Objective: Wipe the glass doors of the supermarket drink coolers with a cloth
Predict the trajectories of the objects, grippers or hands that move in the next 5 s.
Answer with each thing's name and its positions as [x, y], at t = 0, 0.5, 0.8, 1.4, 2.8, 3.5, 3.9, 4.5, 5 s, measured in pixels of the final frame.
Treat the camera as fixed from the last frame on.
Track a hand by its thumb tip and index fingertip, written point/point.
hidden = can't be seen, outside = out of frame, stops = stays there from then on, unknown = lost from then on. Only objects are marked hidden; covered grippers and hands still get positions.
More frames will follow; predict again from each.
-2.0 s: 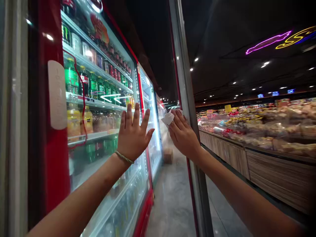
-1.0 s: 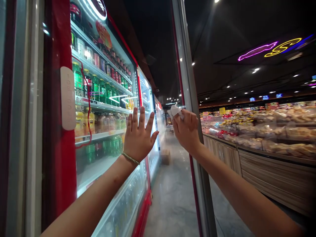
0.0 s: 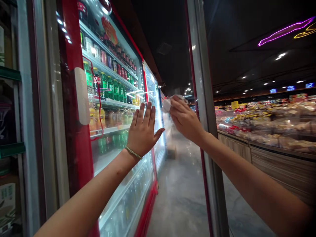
white cloth: [168, 105] [172, 100] [165, 101] [146, 101] [122, 104] [116, 101] [108, 107] [96, 113] [89, 106]
left hand: [165, 128]/[155, 105] [161, 130]/[149, 106] [145, 130]/[144, 113] [130, 128]/[132, 115] [112, 137]/[112, 124] [108, 140]/[108, 128] [97, 149]/[94, 135] [89, 154]/[84, 140] [88, 155]/[84, 142]
right hand: [174, 111]/[164, 102] [173, 109]/[162, 103] [168, 107]/[158, 104] [156, 106]/[144, 103] [127, 107]/[116, 109] [120, 108]/[114, 108] [116, 109]/[110, 113] [105, 112]/[104, 117] [95, 111]/[93, 115]

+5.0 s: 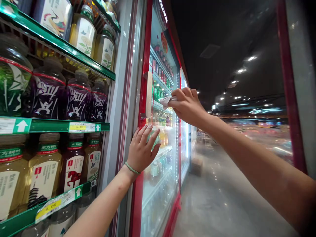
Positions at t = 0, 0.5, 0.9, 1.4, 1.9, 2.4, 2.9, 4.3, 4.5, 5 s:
white cloth: [166, 101] [152, 100] [143, 102] [146, 106] [140, 114] [151, 113] [155, 104] [173, 117] [170, 113] [152, 119]
right hand: [173, 106]/[165, 109] [159, 104]/[153, 108] [154, 102]/[147, 105] [154, 109]/[146, 112] [148, 114]/[144, 119] [154, 116]/[151, 118] [160, 110]/[155, 111] [180, 117]/[173, 121] [177, 115]/[169, 118] [160, 118]/[154, 122]

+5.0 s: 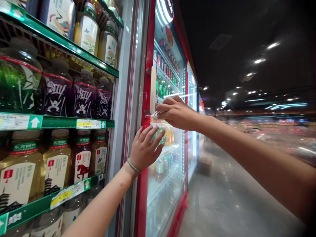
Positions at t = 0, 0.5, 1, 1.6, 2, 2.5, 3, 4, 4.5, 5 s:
white cloth: [156, 115] [146, 111] [154, 115] [168, 109] [165, 113] [178, 110] [182, 114] [195, 108] [193, 115] [199, 109]
left hand: [161, 143]/[165, 132] [160, 143]/[163, 133] [159, 143]/[163, 133] [162, 142]/[167, 131] [162, 142]/[168, 131] [173, 141]/[180, 130] [178, 139]/[186, 128] [185, 139]/[195, 128] [185, 139]/[196, 129] [191, 137]/[199, 127]
right hand: [164, 114]/[158, 118] [151, 110]/[145, 115] [162, 114]/[157, 119] [175, 109]/[167, 115] [173, 113]/[168, 119] [182, 111]/[177, 118] [187, 113]/[182, 119] [202, 108]/[192, 115] [199, 114]/[191, 119] [207, 110]/[197, 115]

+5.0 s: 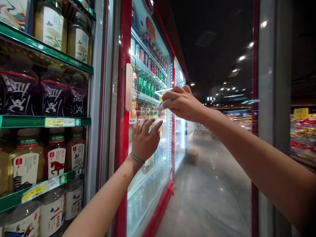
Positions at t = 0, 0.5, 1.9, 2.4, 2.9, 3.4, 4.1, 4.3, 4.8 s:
white cloth: [162, 106] [171, 107] [185, 104] [196, 104] [197, 110] [208, 106] [219, 112] [210, 115] [246, 121]
left hand: [156, 132]/[162, 122] [158, 132]/[164, 122] [172, 132]/[183, 122] [173, 132]/[189, 122] [180, 132]/[192, 125] [190, 135]/[198, 123] [191, 137]/[199, 123] stops
right hand: [168, 107]/[162, 112] [173, 107]/[168, 112] [193, 101]/[185, 109] [200, 105]/[193, 111] [207, 107]/[197, 112] [216, 106]/[206, 111] [223, 116]/[211, 117] [219, 121]/[207, 119] [242, 135]/[233, 123]

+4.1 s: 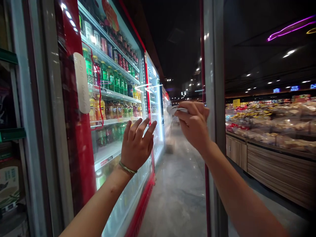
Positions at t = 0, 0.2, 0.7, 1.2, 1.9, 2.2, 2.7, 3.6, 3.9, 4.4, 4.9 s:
white cloth: [174, 110] [167, 113] [194, 116] [194, 114] [199, 119] [197, 116] [190, 124] [187, 112] [181, 116] [171, 128] [174, 120]
right hand: [177, 113]/[168, 115] [173, 118]/[166, 116] [191, 129]/[186, 118] [201, 127]/[195, 123] [200, 133]/[194, 131] [198, 131]/[194, 128] [195, 134]/[187, 133] [191, 125]/[183, 119] [189, 128]/[179, 120] [178, 129]/[169, 126] [176, 127]/[166, 124]

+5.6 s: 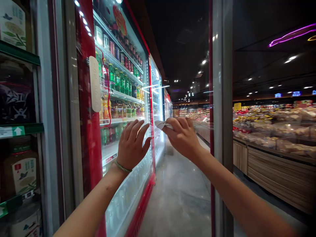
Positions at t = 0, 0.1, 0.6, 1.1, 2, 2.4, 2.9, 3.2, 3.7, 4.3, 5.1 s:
white cloth: [161, 124] [171, 115] [174, 111] [152, 122] [138, 124] [133, 120] [123, 125] [117, 125] [107, 122] [90, 116] [85, 122]
left hand: [148, 137]/[150, 125] [146, 138]/[147, 126] [145, 138]/[146, 127] [144, 139]/[145, 127] [126, 145]/[128, 134] [117, 148]/[118, 136] [111, 149]/[110, 137] [111, 150]/[110, 139] [110, 151]/[109, 140] [106, 152]/[108, 142] [92, 152]/[94, 144]
right hand: [170, 127]/[160, 125] [175, 123]/[166, 118] [177, 117]/[167, 114] [163, 122]/[155, 122] [149, 124]/[141, 124] [141, 121]/[133, 124] [134, 121]/[126, 124] [126, 124]/[119, 125] [116, 119]/[111, 121] [100, 118]/[96, 118] [93, 132]/[86, 134]

